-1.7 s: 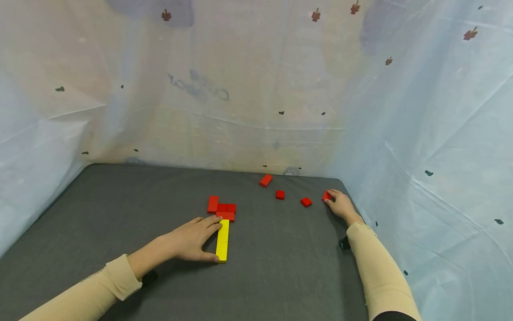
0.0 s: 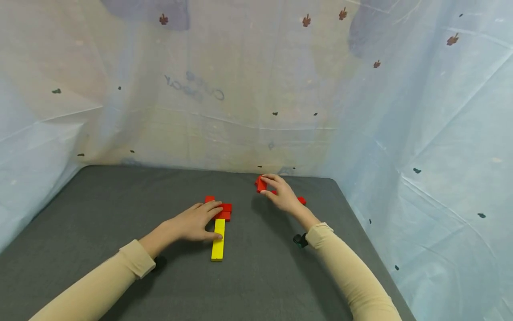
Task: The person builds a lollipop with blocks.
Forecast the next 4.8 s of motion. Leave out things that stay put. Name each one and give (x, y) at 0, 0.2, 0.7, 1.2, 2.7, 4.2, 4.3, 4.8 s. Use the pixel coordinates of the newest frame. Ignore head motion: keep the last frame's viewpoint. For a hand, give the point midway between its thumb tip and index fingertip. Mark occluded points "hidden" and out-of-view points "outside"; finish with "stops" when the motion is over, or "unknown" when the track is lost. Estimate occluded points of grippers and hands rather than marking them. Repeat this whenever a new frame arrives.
red rectangular block: (261, 185) (252, 188) (239, 198) (235, 204) stops
right hand: (258, 185) (248, 189) (234, 200) (230, 205) (243, 197) (298, 201) stops

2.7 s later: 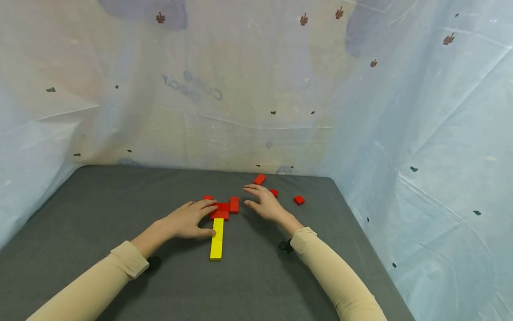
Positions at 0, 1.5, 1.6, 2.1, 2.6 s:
right hand: (241, 196) (296, 200) stops

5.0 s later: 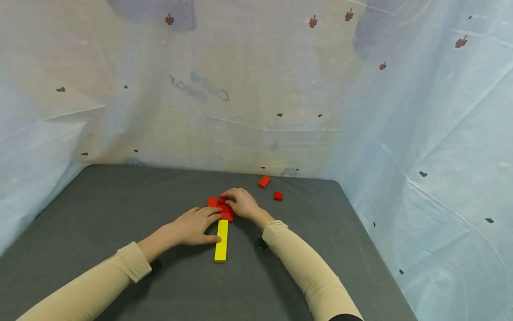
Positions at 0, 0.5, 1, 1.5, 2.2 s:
right hand: (219, 200) (218, 201) (218, 201) (220, 199) (259, 192)

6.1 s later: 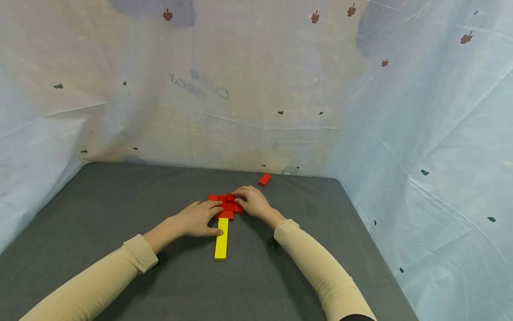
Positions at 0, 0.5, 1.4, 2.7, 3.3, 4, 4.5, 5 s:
red rectangular block: (265, 180) (265, 180) (265, 180) (262, 183) (261, 192) (259, 191) (244, 188) (230, 190)
right hand: (230, 198) (230, 200) (247, 187) (258, 184) (257, 192) (255, 192) (241, 188) (228, 190)

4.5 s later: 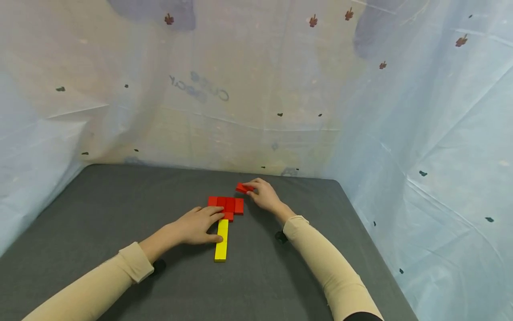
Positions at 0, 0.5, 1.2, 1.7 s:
red rectangular block: (244, 189) (230, 191) (226, 193) (226, 194)
right hand: (240, 189) (228, 191) (224, 193) (223, 194)

